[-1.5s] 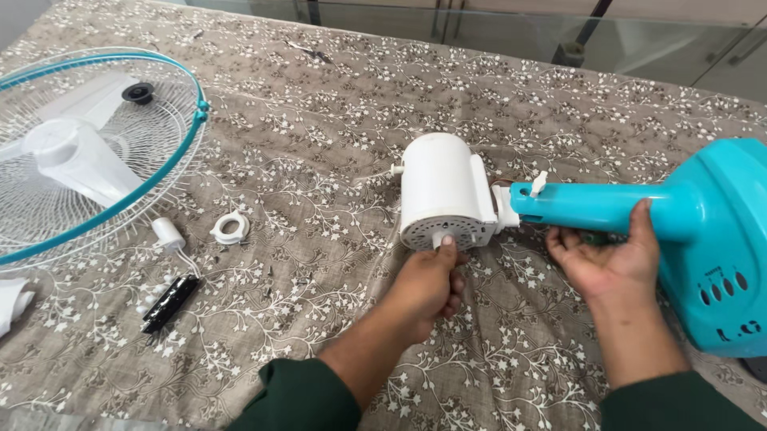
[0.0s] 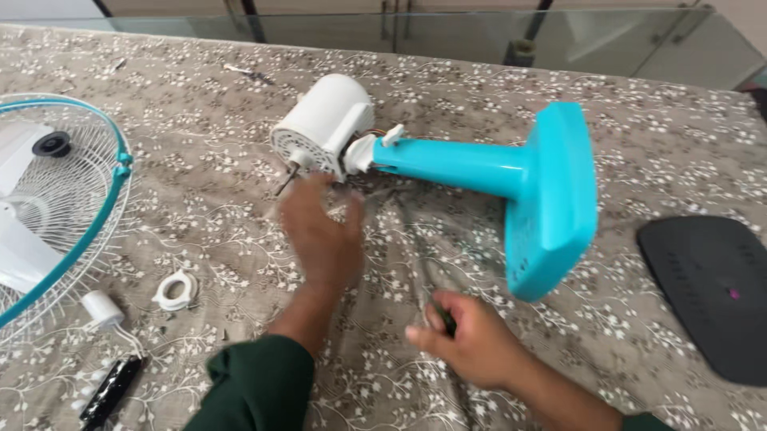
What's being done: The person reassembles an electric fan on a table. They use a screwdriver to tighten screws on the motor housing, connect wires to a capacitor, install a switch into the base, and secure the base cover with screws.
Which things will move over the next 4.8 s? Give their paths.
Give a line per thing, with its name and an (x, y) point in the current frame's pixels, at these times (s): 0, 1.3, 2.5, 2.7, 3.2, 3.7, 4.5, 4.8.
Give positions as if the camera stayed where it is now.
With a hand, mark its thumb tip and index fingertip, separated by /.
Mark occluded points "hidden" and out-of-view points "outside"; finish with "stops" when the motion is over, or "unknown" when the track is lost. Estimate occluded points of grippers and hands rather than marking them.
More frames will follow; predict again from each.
teal fan stand with white motor: (473, 166) (455, 234) (456, 219) stops
green-handled screwdriver: (439, 309) (600, 368) (579, 407) (579, 407) hidden hidden hidden hidden
white cylindrical capacitor: (102, 309) (102, 309) (149, 391) outside hidden hidden hidden hidden
left hand: (356, 196)/(335, 176) (410, 382)/(412, 344) (96, 405)/(94, 403) outside outside (514, 395)/(501, 378) (525, 412)/(521, 404) (530, 416)/(527, 409)
right hand: (411, 339)/(446, 338) (589, 365)/(594, 339) outside outside (554, 326)/(565, 316) (546, 340)/(566, 321) (549, 376)/(537, 365) (547, 380)/(534, 366)

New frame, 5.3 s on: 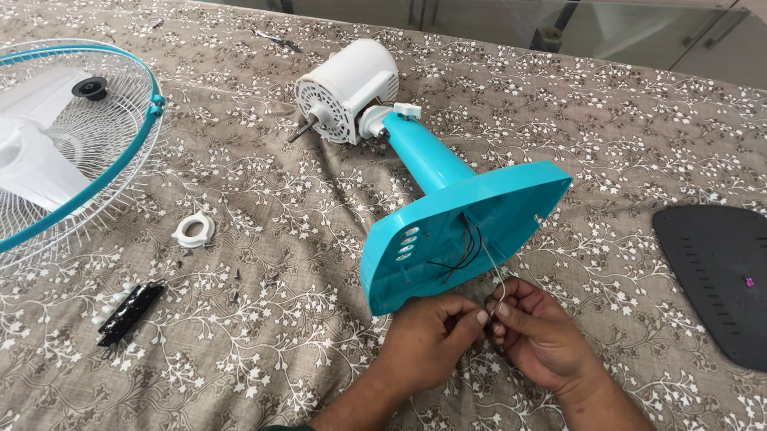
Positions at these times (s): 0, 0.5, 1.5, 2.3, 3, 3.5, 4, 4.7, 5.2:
left hand: (484, 318)/(483, 325) (467, 316)/(464, 318) (457, 321)/(453, 303) (476, 297)/(473, 297) (485, 298)/(486, 291) (482, 290)/(482, 297) (482, 289)/(484, 295) (486, 301)/(486, 294) (489, 301)/(487, 298)
right hand: (504, 306)/(498, 296) (494, 322)/(491, 306) (502, 308)/(491, 284) (498, 294)/(496, 280) (498, 296)/(500, 291) (493, 298)/(494, 293) (495, 297)/(495, 288) (495, 301)/(497, 290) (506, 301)/(497, 290)

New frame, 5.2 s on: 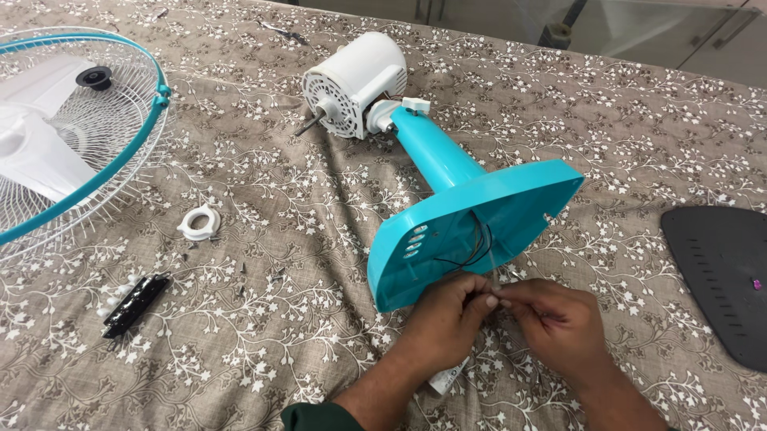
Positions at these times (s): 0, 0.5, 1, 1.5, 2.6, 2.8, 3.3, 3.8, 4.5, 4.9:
white cylindrical capacitor: (447, 376) (448, 374) (450, 372) (447, 374) (448, 378) (452, 377) (469, 367) (506, 323) (524, 291) (528, 274)
left hand: (494, 300)/(492, 297) (497, 307)/(497, 298) (497, 306)/(492, 308) (502, 311)/(493, 312) (501, 310)/(492, 314) (501, 308)/(490, 312) (490, 291)/(496, 295) (475, 277)/(476, 276) (476, 272)/(471, 270) (500, 229)/(505, 237)
right hand: (511, 300)/(502, 290) (508, 302)/(512, 300) (508, 310)/(506, 301) (511, 312)/(516, 306) (513, 312)/(517, 302) (512, 305)/(511, 308) (502, 324)/(493, 306) (494, 327)/(502, 280) (533, 248)/(490, 241) (549, 239)/(518, 234)

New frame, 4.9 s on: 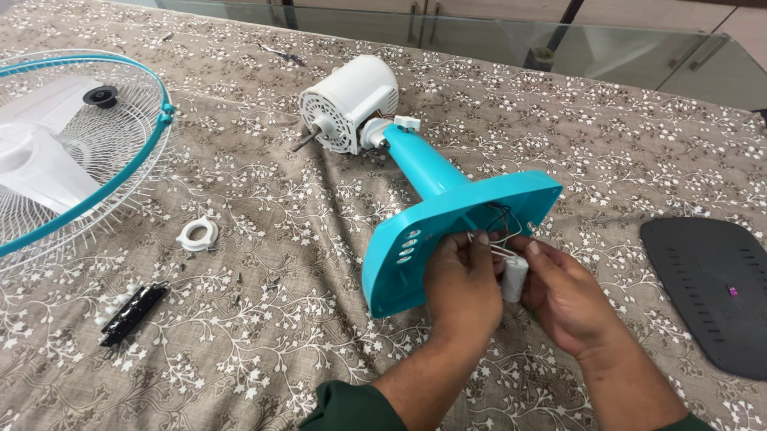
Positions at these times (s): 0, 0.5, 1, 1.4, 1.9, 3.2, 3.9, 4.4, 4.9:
white cylindrical capacitor: (513, 279) (485, 271) (480, 301) (499, 297) (476, 297) hidden hidden hidden hidden
black push-button switch: (133, 314) (133, 314) (133, 314) (133, 314) (133, 314) (138, 313) (165, 309) (417, 334) (434, 268)
left hand: (485, 236)/(490, 244) (466, 254)/(471, 255) (458, 259)/(467, 270) (456, 263)/(466, 273) (461, 301)/(446, 273) (161, 311)/(133, 296) (168, 327)/(145, 295) (421, 367)/(399, 321) (409, 311)/(363, 232)
right hand: (533, 246)/(504, 241) (488, 227)/(476, 237) (500, 248)/(511, 232) (468, 284)/(468, 260) (489, 259)/(487, 253) (463, 232)/(469, 223) (477, 248)/(485, 235) (428, 346)/(424, 314) (434, 289)/(432, 270)

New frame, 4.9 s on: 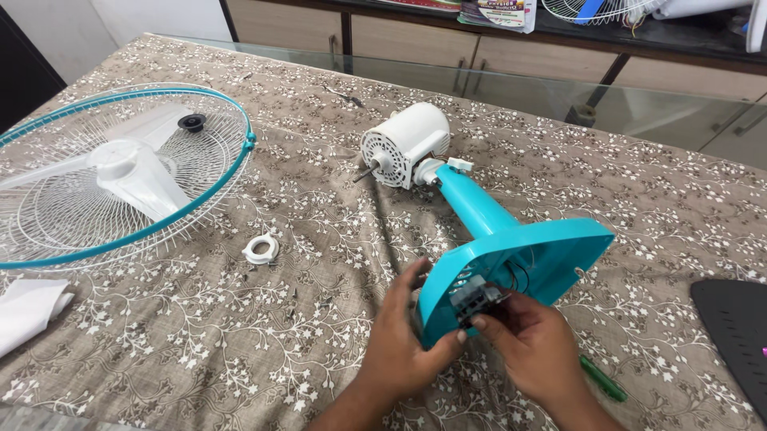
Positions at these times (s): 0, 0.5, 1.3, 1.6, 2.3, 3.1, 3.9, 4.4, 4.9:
black push-button switch: (477, 300) (468, 287) (469, 289) (462, 290) (464, 290) (490, 299) (495, 331) (473, 318) (479, 316)
left hand: (460, 337)/(419, 259) (450, 315)/(439, 279) (447, 309)/(435, 279) (450, 309)/(437, 267) (452, 312)/(436, 274) (439, 330)/(442, 289) (464, 333)/(442, 284) (454, 319)/(435, 286) (454, 317)/(434, 284)
right hand: (478, 320)/(476, 302) (466, 303)/(474, 300) (469, 301)/(481, 290) (466, 303)/(476, 292) (469, 301)/(474, 291) (468, 311)/(491, 288) (509, 313)/(487, 315) (482, 334)/(470, 320) (484, 335)/(483, 314)

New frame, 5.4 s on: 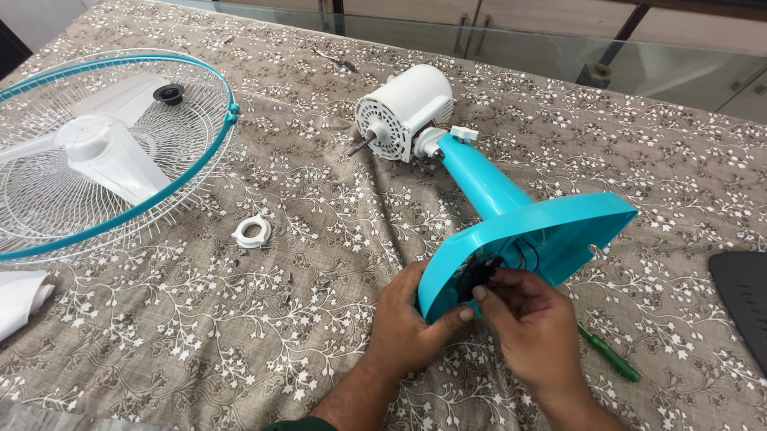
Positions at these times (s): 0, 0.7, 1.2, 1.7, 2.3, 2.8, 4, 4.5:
left hand: (474, 315)/(445, 267) (459, 300)/(444, 269) (449, 297)/(443, 270) (457, 303)/(445, 270) (469, 325)/(422, 243) (263, 306)/(251, 293) (214, 285)/(211, 269) (213, 268)/(206, 267)
right hand: (483, 294)/(488, 280) (480, 289)/(484, 272) (479, 292)/(482, 273) (482, 285)/(488, 262) (505, 287)/(512, 278) (337, 403)/(341, 378) (314, 292)/(316, 279) (312, 288)/(319, 280)

